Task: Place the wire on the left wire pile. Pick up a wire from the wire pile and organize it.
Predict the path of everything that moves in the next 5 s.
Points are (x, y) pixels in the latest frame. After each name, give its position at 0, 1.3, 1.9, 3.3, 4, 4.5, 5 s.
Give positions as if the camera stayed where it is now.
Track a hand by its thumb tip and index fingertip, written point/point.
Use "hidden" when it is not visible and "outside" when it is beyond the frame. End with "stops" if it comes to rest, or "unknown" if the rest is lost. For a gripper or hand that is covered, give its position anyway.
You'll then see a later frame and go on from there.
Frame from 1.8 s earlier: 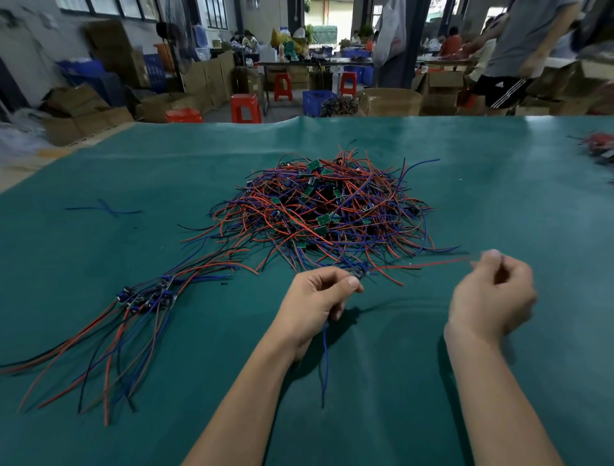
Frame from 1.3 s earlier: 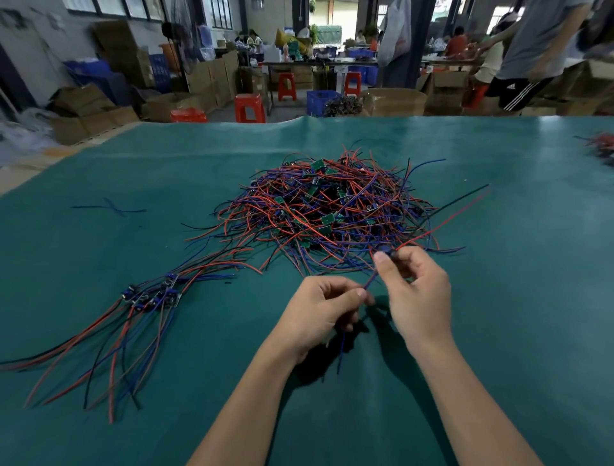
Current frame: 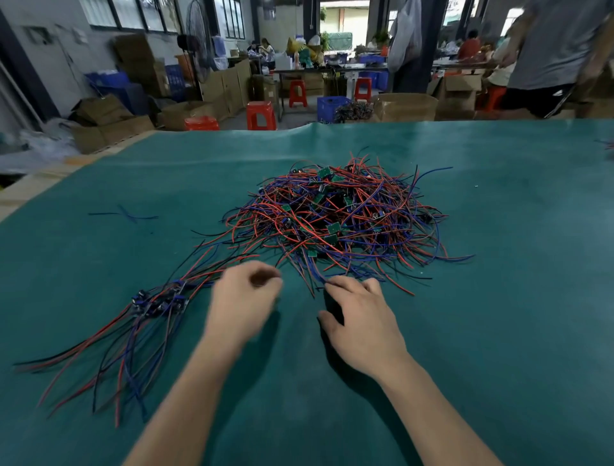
small circuit board with colored wires: hidden (353, 283) (350, 286) (432, 267) (226, 270) hidden hidden
small circuit board with colored wires: hidden hidden hidden hidden hidden (365, 271) (365, 287)
left hand: (276, 284)/(281, 282) (352, 292)/(356, 301) (350, 302)/(350, 307) (359, 315)/(364, 331) (220, 258)/(227, 263) (257, 284)/(265, 280) (351, 291)/(352, 283)
right hand: (318, 308)/(322, 285) (354, 283)/(347, 270) (357, 279)/(354, 279) (443, 250)/(433, 265) (332, 293)/(341, 274) (373, 275)/(365, 278) (349, 319)/(341, 336)

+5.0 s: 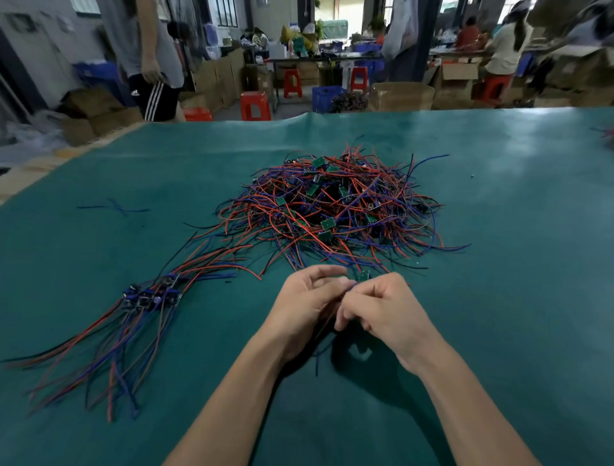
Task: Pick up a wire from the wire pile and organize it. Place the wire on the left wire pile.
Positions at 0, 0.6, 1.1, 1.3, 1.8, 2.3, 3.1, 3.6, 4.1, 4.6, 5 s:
small circuit board with colored wires: (361, 278) (362, 274) (361, 272) (347, 272) (338, 279) (361, 280) (368, 263) (372, 266) (147, 276) hidden hidden
left hand: (347, 282)/(348, 274) (351, 293)/(347, 276) (362, 289)/(374, 277) (357, 288)/(364, 287) (354, 292)/(361, 285) (362, 293)/(372, 302) (353, 285)/(362, 303) (312, 279)/(321, 286) (135, 288)/(140, 278) (311, 289)/(316, 282) (312, 264)/(319, 276)
right hand: (344, 310)/(336, 327) (362, 271)/(354, 262) (355, 262)/(365, 254) (351, 259)/(339, 259) (342, 270)/(336, 280) (372, 257)/(375, 269) (360, 259)/(366, 277) (372, 251)/(366, 270) (324, 291)/(332, 263) (336, 288)/(339, 277) (360, 269)/(365, 282)

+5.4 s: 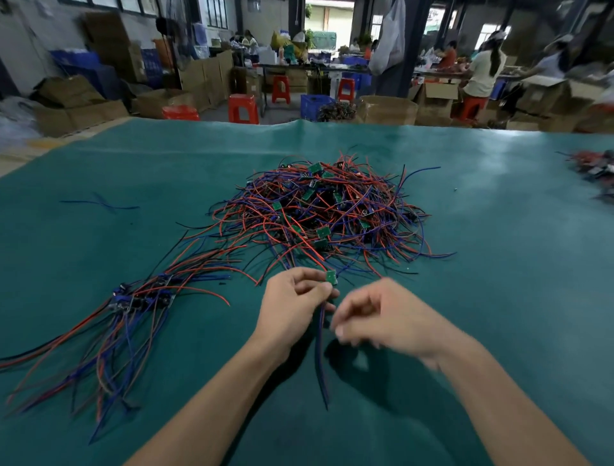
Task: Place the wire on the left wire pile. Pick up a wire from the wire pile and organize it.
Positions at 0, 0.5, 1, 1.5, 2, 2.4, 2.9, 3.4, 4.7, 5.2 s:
small circuit board with colored wires: (331, 279) (336, 280) (349, 280) (342, 278) (327, 260) (428, 187) (171, 310) stops
small circuit board with colored wires: (323, 233) (323, 233) (323, 233) (323, 233) (323, 233) (323, 233) (315, 225) (360, 233) (352, 286) (385, 241)
left hand: (326, 285)/(325, 280) (328, 286)/(334, 274) (353, 298)/(347, 285) (345, 284)/(350, 296) (330, 271)/(338, 278) (344, 292)/(356, 307) (328, 285)/(340, 291) (311, 256)/(336, 272) (344, 288)/(354, 304) (350, 292)/(358, 308)
right hand: (337, 332)/(336, 333) (339, 271)/(332, 267) (349, 265)/(352, 258) (357, 258)/(358, 263) (343, 256)/(339, 270) (426, 176)/(425, 193) (316, 235)/(311, 221) (360, 244)/(355, 227) (449, 235)/(451, 231) (377, 239)/(376, 246)

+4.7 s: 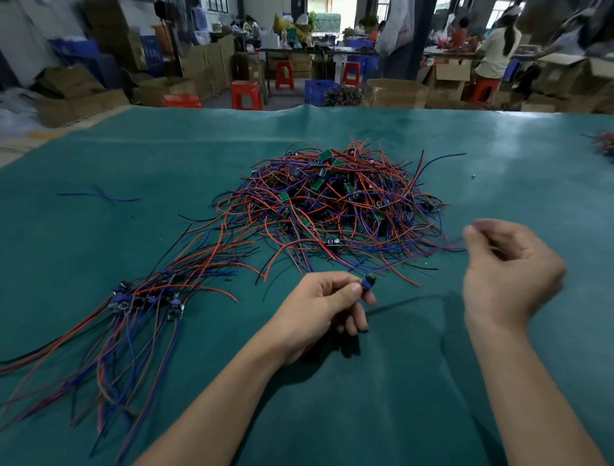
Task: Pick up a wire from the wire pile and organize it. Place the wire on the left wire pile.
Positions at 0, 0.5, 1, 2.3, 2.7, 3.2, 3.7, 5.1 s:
small circuit board with colored wires: (367, 282) (404, 234) (210, 255) (204, 293) stops
small circuit board with colored wires: hidden hidden hidden (354, 273) (367, 272) (346, 257) (469, 152) hidden
small circuit board with colored wires: hidden hidden hidden (338, 246) (338, 246) (338, 246) (338, 246) (356, 264)
left hand: (359, 285)/(371, 302) (366, 290)/(376, 307) (359, 299)/(370, 299) (349, 276)/(363, 283) (356, 281)/(368, 298) (340, 269)/(351, 281) (363, 301)/(375, 315) (357, 274)/(360, 291)
right hand: (476, 226)/(479, 222) (397, 232)/(395, 240) (214, 193)/(247, 230) (347, 263)/(340, 264) (413, 227)/(418, 229) (349, 254)/(351, 271) (454, 149)/(444, 167) (359, 259)/(351, 258)

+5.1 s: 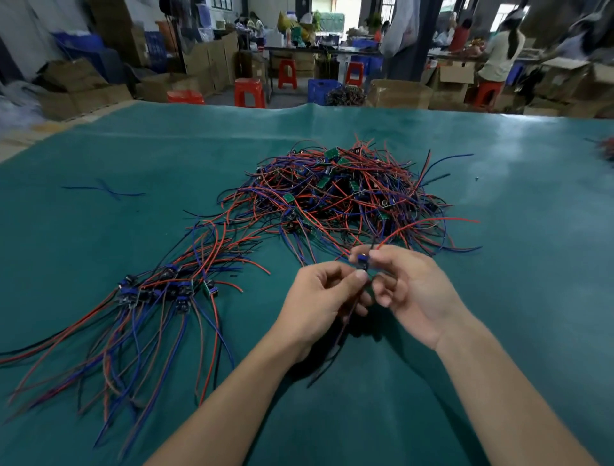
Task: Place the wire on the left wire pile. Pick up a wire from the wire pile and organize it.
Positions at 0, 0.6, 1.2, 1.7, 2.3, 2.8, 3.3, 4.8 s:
small circuit board with colored wires: (363, 261) (372, 276) (449, 201) (188, 312) stops
small circuit board with colored wires: hidden hidden hidden hidden (336, 197) (349, 259) (382, 287) (168, 309)
left hand: (364, 272)/(366, 288) (362, 284)/(363, 296) (374, 294)/(379, 300) (359, 287)/(365, 283) (334, 255)/(343, 257) (345, 271)/(354, 274) (369, 291)/(376, 301) (354, 286)/(364, 283)
right hand: (366, 256)/(358, 256) (473, 224)/(460, 233) (435, 196)/(438, 200) (283, 219)/(292, 206) (370, 212)/(379, 226) (356, 269)/(361, 287) (420, 238)/(421, 248) (307, 230)/(313, 231)

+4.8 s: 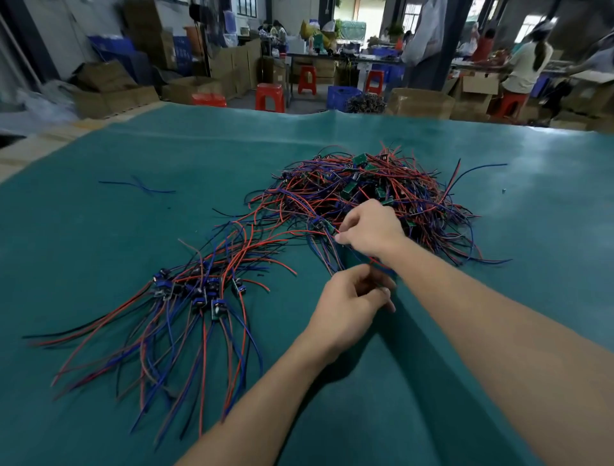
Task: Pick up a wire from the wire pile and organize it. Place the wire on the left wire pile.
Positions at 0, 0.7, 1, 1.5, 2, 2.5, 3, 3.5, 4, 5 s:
small circuit board with colored wires: (332, 231) (374, 257) (389, 268) (404, 289) (399, 276) (465, 231) (227, 259) (205, 281) stops
small circuit board with colored wires: hidden hidden hidden hidden hidden hidden hidden (350, 241) (395, 266) (403, 283)
left hand: (381, 292)/(392, 290) (369, 260)/(383, 269) (389, 278)/(391, 276) (402, 298)/(405, 300) (395, 289)/(394, 291) (408, 301)/(402, 307) (393, 302)/(400, 305) (372, 284)/(381, 284) (386, 268)/(397, 278) (391, 290)/(396, 302)
right hand: (332, 235)/(339, 236) (388, 277)/(386, 287) (387, 290)/(384, 303) (411, 263)/(406, 274) (515, 245)/(493, 255) (454, 225)/(455, 237) (249, 165)/(284, 205) (365, 221)/(367, 218) (397, 261)/(395, 257) (423, 262)/(433, 266)

